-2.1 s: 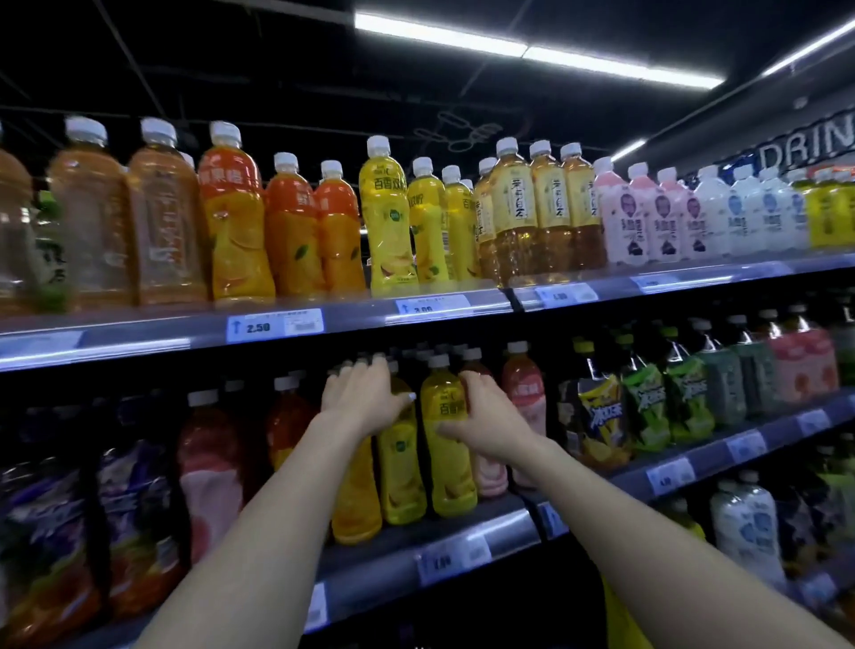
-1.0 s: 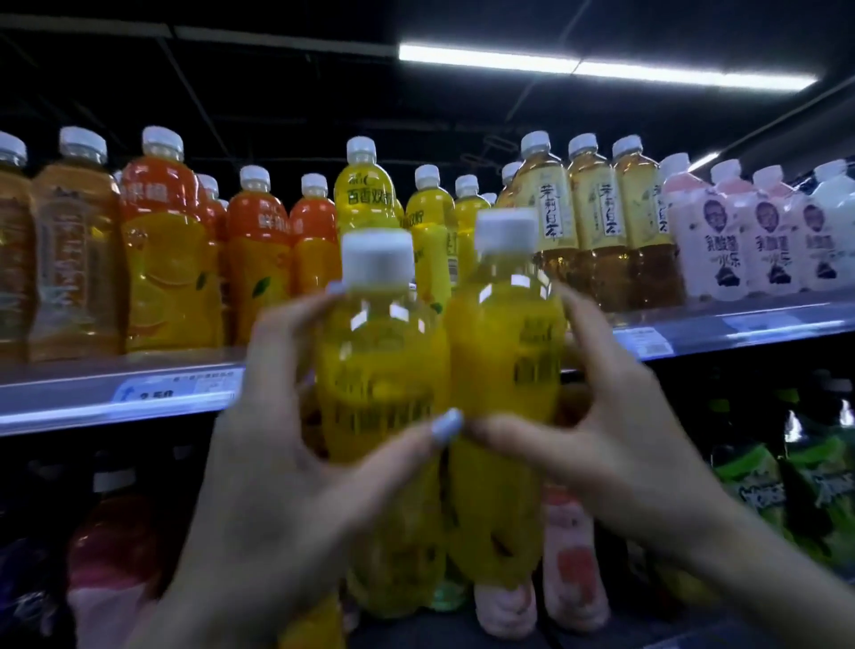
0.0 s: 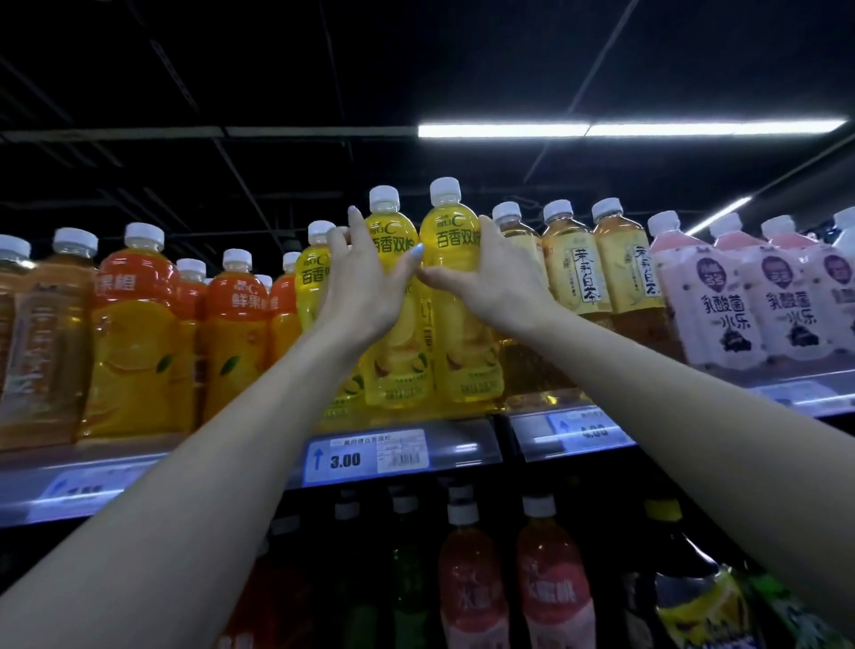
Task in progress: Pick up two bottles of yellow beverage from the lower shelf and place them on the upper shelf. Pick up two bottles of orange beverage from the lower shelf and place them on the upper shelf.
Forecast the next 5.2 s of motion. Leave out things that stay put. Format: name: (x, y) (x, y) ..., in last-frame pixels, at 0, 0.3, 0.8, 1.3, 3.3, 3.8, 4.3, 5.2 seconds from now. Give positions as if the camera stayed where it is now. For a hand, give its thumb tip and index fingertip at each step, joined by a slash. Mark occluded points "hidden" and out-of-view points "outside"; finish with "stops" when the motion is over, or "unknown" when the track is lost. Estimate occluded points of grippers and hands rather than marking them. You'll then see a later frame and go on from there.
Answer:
yellow juice bottle: (393, 305) (395, 309) (403, 317) (410, 314) (388, 311) stops
yellow juice bottle: (458, 297) (455, 300) (461, 324) (463, 325) (443, 313) stops
pink peach drink bottle: (473, 595) (473, 595) (473, 595) (473, 595) (473, 595) (473, 595) (472, 644) (368, 620)
pink peach drink bottle: (553, 589) (553, 589) (553, 589) (553, 589) (553, 589) (553, 589) (544, 646) outside
left hand: (417, 242)/(349, 196) (409, 251)/(357, 210) (420, 253)/(378, 212) (428, 257)/(387, 213) unknown
right hand: (419, 265)/(468, 224) (418, 273)/(477, 216) (430, 273)/(452, 209) (430, 303)/(434, 260) (366, 379)/(414, 307) (427, 594)/(451, 556) outside/(566, 593) outside

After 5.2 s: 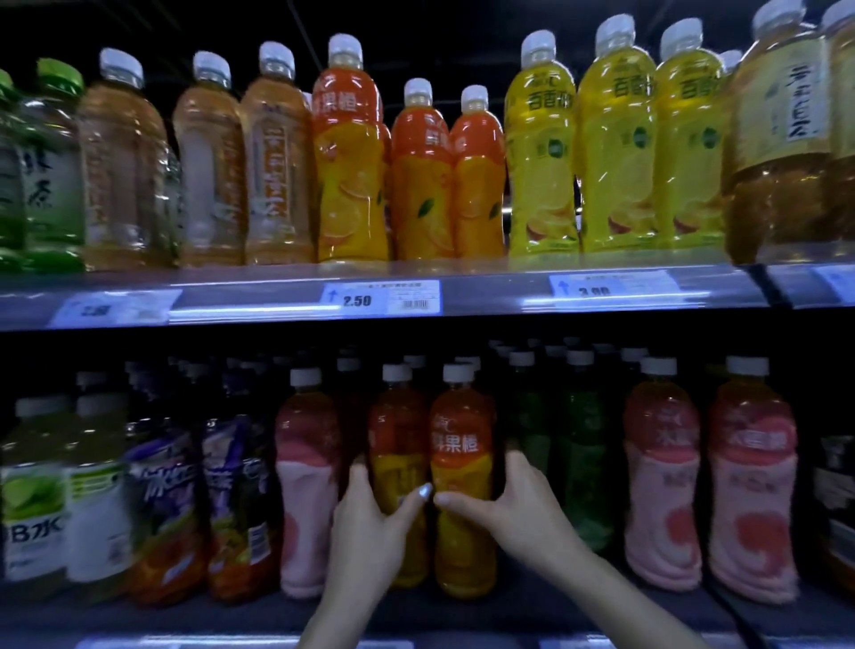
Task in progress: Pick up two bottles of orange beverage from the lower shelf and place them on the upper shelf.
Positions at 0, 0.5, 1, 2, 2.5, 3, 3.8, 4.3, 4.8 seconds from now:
orange juice bottle: (398, 475) (384, 389) (346, 164) (413, 138) (413, 142) (409, 143) (410, 144) (408, 169) (405, 165)
orange juice bottle: (462, 482) (446, 441) (474, 167) (487, 145) (484, 149) (480, 152) (481, 150) (474, 167) (471, 171)
right hand: (431, 494)/(474, 471) (422, 509)/(445, 393) (449, 171)/(464, 118) (455, 113)/(499, 102) (456, 108)/(501, 92) (453, 108)/(503, 85) (451, 122)/(511, 82) (444, 150)/(507, 111) (443, 157)/(500, 113)

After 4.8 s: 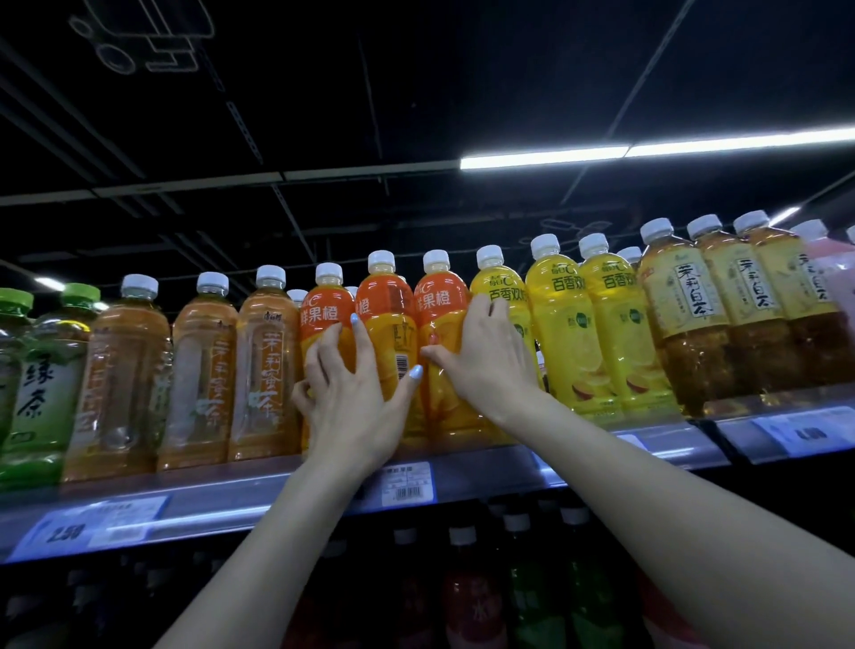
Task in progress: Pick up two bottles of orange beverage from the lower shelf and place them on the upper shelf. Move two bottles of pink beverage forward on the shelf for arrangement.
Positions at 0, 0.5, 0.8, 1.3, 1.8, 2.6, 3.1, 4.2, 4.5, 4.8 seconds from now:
pink peach drink bottle: (668, 616) (668, 616) (668, 616) (668, 616) (668, 616) outside outside outside outside outside
left hand: (415, 362)/(353, 306) (413, 395)/(358, 323) (413, 394)/(357, 323) (409, 400)/(360, 328) (374, 489)/(358, 430) outside outside outside outside outside
right hand: (422, 342)/(466, 305) (436, 371)/(462, 317) (435, 372)/(463, 314) (443, 405)/(461, 338) (492, 464)/(496, 409) outside/(782, 620) outside outside outside outside

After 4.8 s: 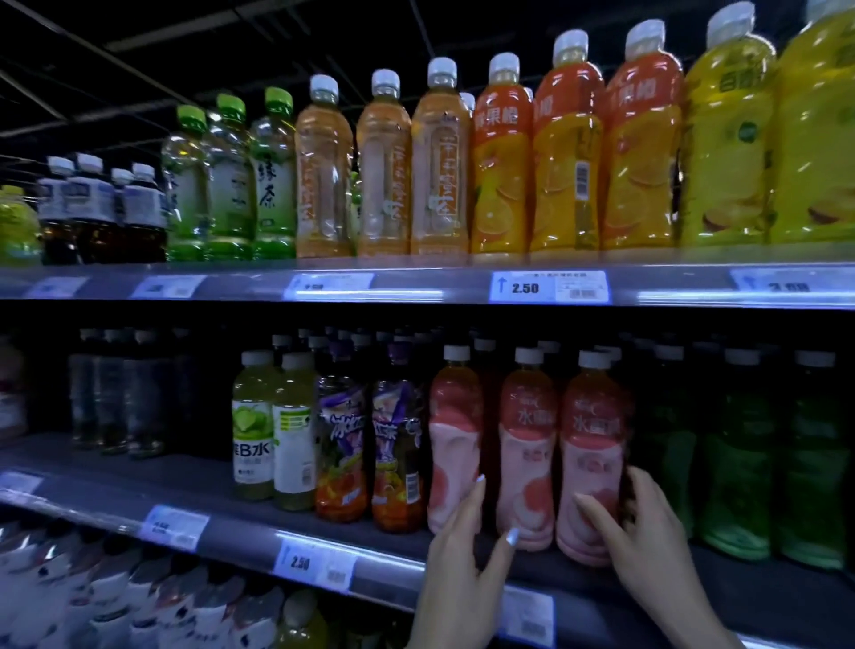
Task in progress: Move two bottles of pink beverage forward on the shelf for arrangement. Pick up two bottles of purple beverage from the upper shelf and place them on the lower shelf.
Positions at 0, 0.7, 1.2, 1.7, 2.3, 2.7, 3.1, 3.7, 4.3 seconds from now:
purple-capped dark drink bottle: (341, 435) (339, 431) (332, 433) (361, 422) outside outside outside outside outside
purple-capped dark drink bottle: (398, 439) (392, 434) (398, 436) (451, 434) outside outside outside outside outside
left hand: (516, 532)/(488, 470) (342, 389)/(320, 360) (345, 419)/(325, 356) (382, 450)/(341, 366) outside outside outside outside outside
right hand: (579, 505)/(606, 479) (353, 416)/(394, 356) (360, 428)/(407, 360) (408, 440)/(478, 355) outside outside outside outside outside

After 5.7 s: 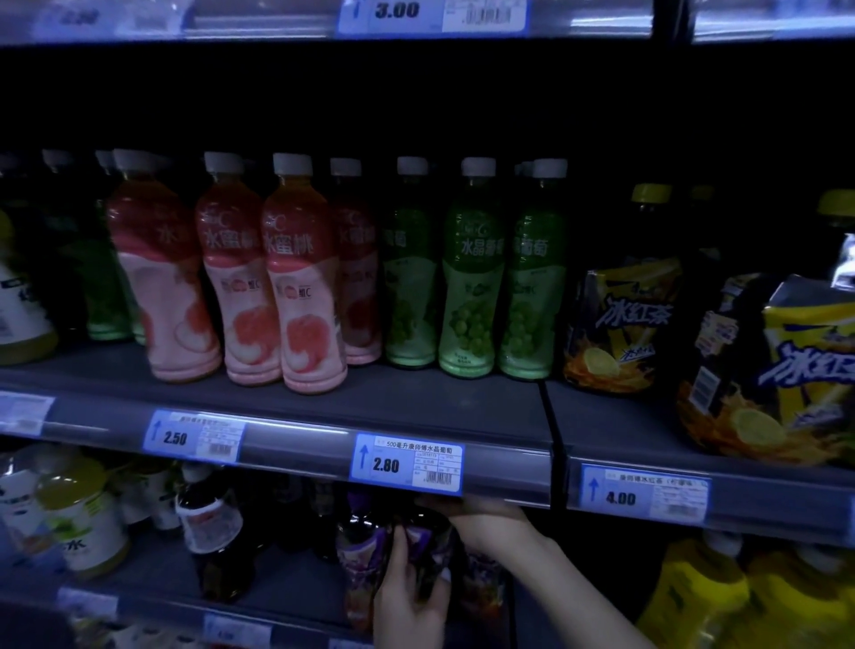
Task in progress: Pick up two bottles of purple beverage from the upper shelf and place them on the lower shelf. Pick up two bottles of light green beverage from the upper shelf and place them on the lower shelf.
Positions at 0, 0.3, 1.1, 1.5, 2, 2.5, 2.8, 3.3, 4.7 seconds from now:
light green lime drink bottle: outside outside outside outside outside outside outside outside (41, 525)
light green lime drink bottle: outside outside outside outside outside outside outside outside (100, 534)
left hand: (451, 577)/(396, 519) (427, 574)/(403, 523) (420, 593)/(402, 532) (388, 587)/(388, 535) (220, 584)/(240, 553) outside outside outside (36, 584)/(37, 507)

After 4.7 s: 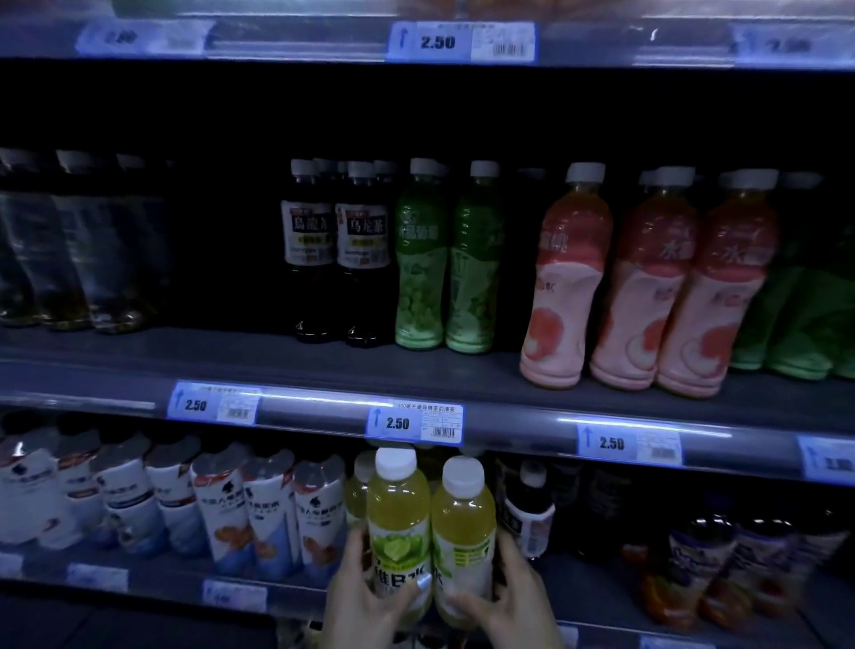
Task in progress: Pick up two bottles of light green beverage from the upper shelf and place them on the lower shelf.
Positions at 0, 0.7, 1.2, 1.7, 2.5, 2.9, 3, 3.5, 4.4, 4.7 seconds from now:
light green lime drink bottle: (399, 535) (410, 548) (417, 527) (420, 525) (421, 521) (421, 520) (421, 519) (421, 522) (424, 530) (424, 530)
left hand: (430, 593)/(390, 517) (445, 589)/(388, 536) (444, 570)/(394, 523) (437, 570)/(399, 531) (434, 571)/(400, 536) (437, 561)/(400, 532) (438, 559)/(400, 531) (435, 561)/(404, 534) (440, 542)/(434, 525) (418, 367)/(410, 338)
right hand: (447, 606)/(467, 524) (444, 578)/(472, 516) (454, 569)/(485, 515) (456, 567)/(481, 530) (444, 515)/(455, 505) (414, 474)/(430, 476) (421, 474)/(430, 473) (426, 478)/(428, 470) (412, 507)/(411, 480) (433, 361)/(430, 355)

